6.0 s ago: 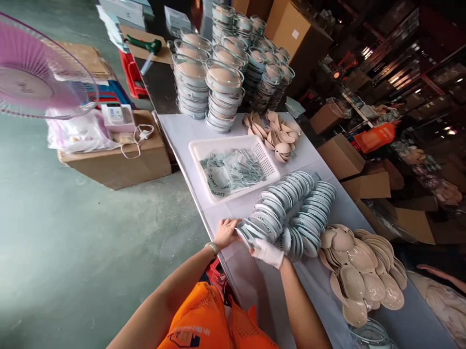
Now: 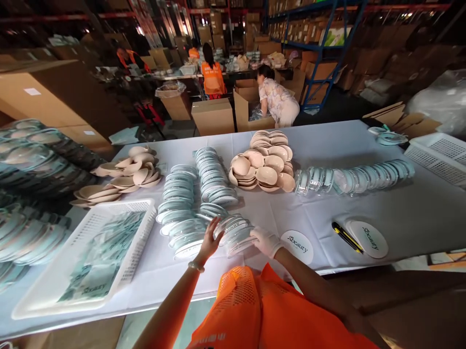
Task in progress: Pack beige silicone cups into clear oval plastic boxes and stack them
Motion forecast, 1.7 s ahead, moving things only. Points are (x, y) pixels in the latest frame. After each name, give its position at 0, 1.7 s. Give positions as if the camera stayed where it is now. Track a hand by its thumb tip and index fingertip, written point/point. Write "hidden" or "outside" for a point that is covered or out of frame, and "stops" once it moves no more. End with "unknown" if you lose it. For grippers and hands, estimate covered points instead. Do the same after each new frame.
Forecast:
left hand: (225, 227)/(221, 219) (238, 256)/(240, 250)

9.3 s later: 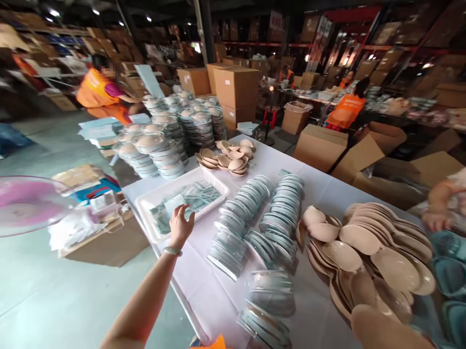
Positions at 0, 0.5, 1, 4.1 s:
pale green printed packet: (175, 205) (166, 205) (274, 308) hidden
left hand: (191, 210)/(189, 204) (167, 202)/(165, 205) (281, 288)/(274, 286) outside/(269, 310)

